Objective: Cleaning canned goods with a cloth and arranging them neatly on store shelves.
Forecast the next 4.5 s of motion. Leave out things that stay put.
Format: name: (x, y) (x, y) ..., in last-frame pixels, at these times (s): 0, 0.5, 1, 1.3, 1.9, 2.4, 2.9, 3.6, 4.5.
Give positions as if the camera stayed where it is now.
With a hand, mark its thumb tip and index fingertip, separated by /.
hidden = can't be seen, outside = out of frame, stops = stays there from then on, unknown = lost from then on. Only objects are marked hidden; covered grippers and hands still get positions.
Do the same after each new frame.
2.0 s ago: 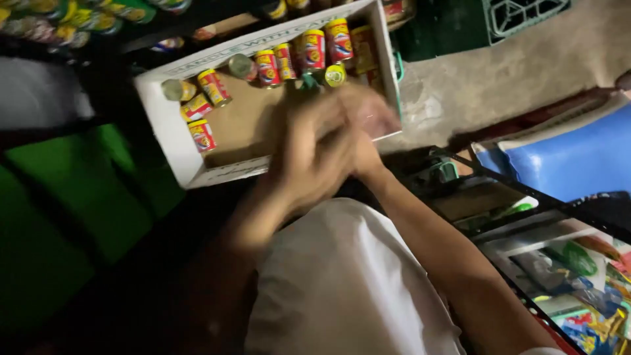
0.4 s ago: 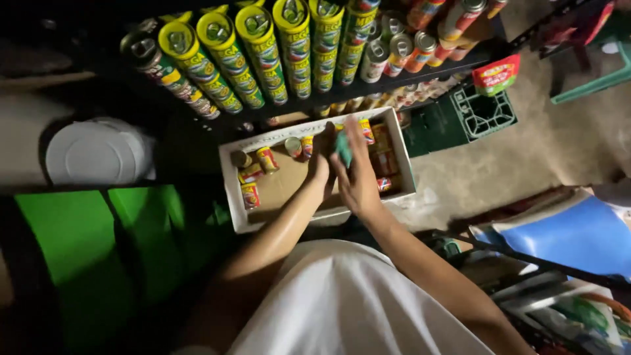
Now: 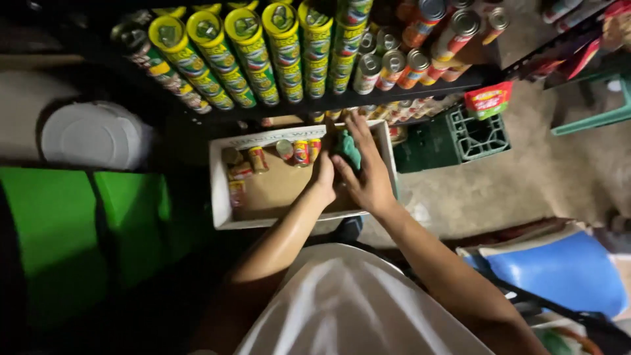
teal cleaning cloth: (348, 151) (370, 142) (335, 166) (362, 145) (397, 140) (380, 163) (362, 172) (384, 160) (362, 162)
red Mega sardine can with yellow top: (333, 146) (341, 165) (324, 160) (341, 147) (364, 164) (351, 165) (335, 153) (358, 152) (343, 155)
left hand: (323, 153)/(341, 149) (328, 144)/(331, 151) (334, 137)/(345, 146) (336, 139)/(344, 145) (360, 133)/(365, 140) (349, 137)/(358, 153) (343, 133)/(340, 142) (356, 162)/(375, 127) (343, 162)/(358, 139)
right hand: (336, 151)/(356, 112) (354, 146)/(367, 116) (336, 173)/(345, 133) (356, 148)/(365, 123) (385, 134)/(383, 128) (358, 174)/(369, 162) (355, 175)/(363, 172) (371, 160)/(382, 151) (361, 177)/(363, 155)

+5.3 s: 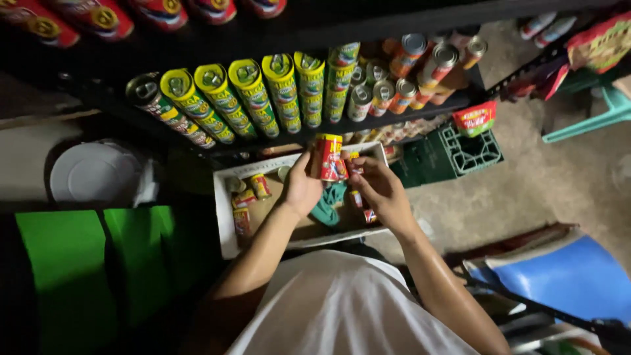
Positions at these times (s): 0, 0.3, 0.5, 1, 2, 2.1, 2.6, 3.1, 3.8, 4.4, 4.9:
teal cleaning cloth: (329, 203) (329, 203) (329, 203) (329, 203) (329, 203) (329, 203) (329, 203) (329, 203) (329, 203) (308, 198) (302, 228)
red Mega sardine can with yellow top: (329, 158) (345, 147) (364, 91) outside outside outside outside outside hidden hidden hidden
red Mega sardine can with yellow top: hidden hidden (326, 163) (326, 163) (326, 163) (326, 163) (326, 163) (326, 163) (326, 163) (326, 163) (313, 154)
left hand: (313, 147)/(325, 139) (326, 125)/(337, 113) (310, 88)/(329, 75) (307, 76)/(261, 2) (299, 92)/(280, 17) (299, 90)/(281, 18) (297, 85)/(278, 16) (299, 91)/(277, 15) (304, 116)/(283, 68) (295, 207)/(293, 191) (319, 164)/(301, 161)
right hand: (352, 176)/(352, 161) (334, 169)/(343, 139) (341, 127)/(368, 82) outside outside outside outside outside (357, 11)/outside (295, 228)/(297, 212) (312, 229)/(310, 220)

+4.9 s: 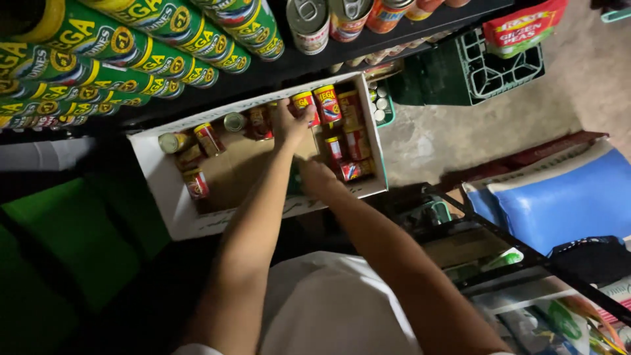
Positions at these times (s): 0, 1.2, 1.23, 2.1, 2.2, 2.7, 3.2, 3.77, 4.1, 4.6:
teal cleaning cloth: (297, 179) (439, 172) (447, 172) (342, 227) (334, 233) (346, 229) (368, 228) (360, 203) (353, 215) (351, 210)
red Mega sardine can with yellow top: (305, 107) (426, 187) (437, 190) (336, 251) (341, 229) (324, 235) (339, 222) (325, 177) (316, 175) (321, 199)
left hand: (317, 107)/(294, 99) (403, 124)/(397, 121) (407, 126)/(403, 123) (343, 163)/(362, 144) (332, 155)/(345, 128) (330, 148)/(344, 129) (342, 145)/(368, 139) (326, 123)/(346, 127) (322, 124)/(341, 122) (324, 138)/(331, 118)
right hand: (309, 182)/(306, 169) (429, 157)/(442, 150) (440, 155)/(452, 150) (369, 205)/(373, 201) (343, 211)/(358, 209) (340, 212)/(361, 207) (378, 203)/(387, 195) (350, 202)/(360, 195) (343, 206)/(350, 197) (351, 200)/(357, 190)

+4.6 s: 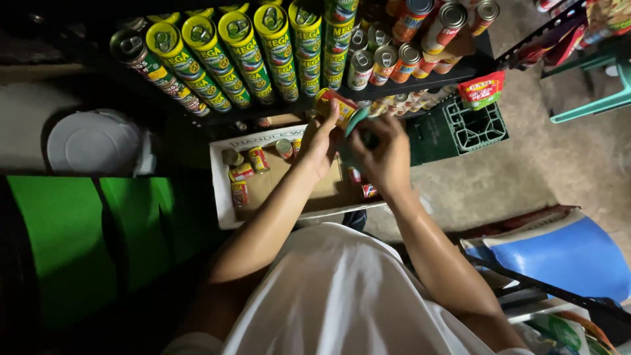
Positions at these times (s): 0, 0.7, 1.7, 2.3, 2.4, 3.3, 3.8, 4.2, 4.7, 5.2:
teal cleaning cloth: (355, 133) (353, 147) (349, 136) (334, 145) (325, 161) (307, 170) stops
red Mega sardine can with yellow top: (337, 108) (342, 129) (339, 121) (303, 115) (304, 118) (325, 110) outside outside outside outside
left hand: (334, 103)/(336, 110) (350, 138)/(354, 106) (336, 130)/(350, 100) (319, 123)/(294, 104) (311, 121)/(288, 106) (301, 115)/(304, 105) outside outside outside (310, 146)/(312, 139)
right hand: (354, 131)/(358, 126) (349, 147)/(354, 137) (348, 145)/(354, 128) (332, 159)/(335, 140) (330, 179)/(328, 158) (314, 132)/(330, 100) outside outside outside (337, 133)/(341, 122)

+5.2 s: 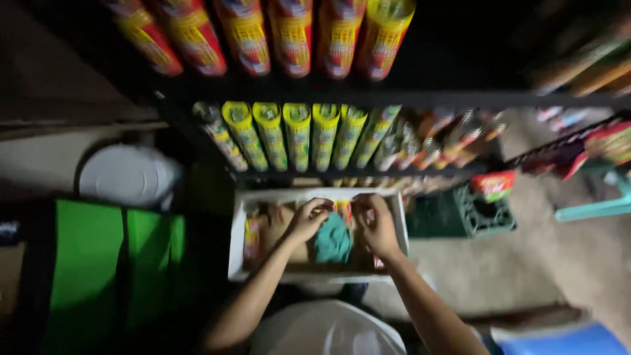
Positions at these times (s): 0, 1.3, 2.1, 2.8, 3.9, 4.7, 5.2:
teal cleaning cloth: (333, 240) (358, 240) (386, 207) (391, 236) (373, 238) (393, 220) (368, 227)
red Mega sardine can with yellow top: hidden (298, 215) (363, 229) (382, 204) (369, 199) (367, 208) (358, 191)
left hand: (327, 214)/(330, 206) (304, 215)/(293, 227) (352, 214)/(361, 219) (371, 194)/(385, 203) (355, 188)/(367, 191) (363, 191)/(371, 193) (337, 188)/(358, 196)
right hand: (359, 210)/(363, 200) (369, 244)/(361, 230) (367, 212)/(382, 203) (371, 230)/(388, 222) (360, 227)/(380, 219) (380, 213)/(398, 203) (355, 222)/(376, 205)

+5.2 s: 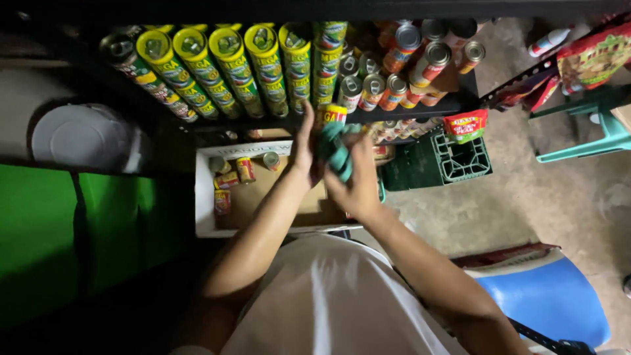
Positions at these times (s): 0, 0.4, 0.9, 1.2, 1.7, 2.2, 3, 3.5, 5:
teal cleaning cloth: (337, 149) (333, 139) (346, 149) (351, 148) (360, 149) (332, 130) (328, 141) (301, 180) (288, 203)
red Mega sardine can with yellow top: (333, 120) (314, 130) (320, 126) (323, 129) (322, 134) (311, 129) (313, 138) (293, 127) outside
left hand: (310, 119)/(334, 129) (299, 108)/(327, 117) (310, 117)/(321, 123) (313, 119)/(323, 123) (337, 145)/(322, 110) (317, 144)/(320, 116) (314, 148)/(321, 123) (302, 127)/(279, 106) (287, 35)/outside
right hand: (328, 152)/(350, 131) (328, 148)/(341, 131) (332, 163)/(345, 145) (335, 163)/(350, 150) (347, 154)/(357, 145) (326, 156)/(340, 140) (324, 160)/(334, 142) (309, 180)/(322, 164) outside

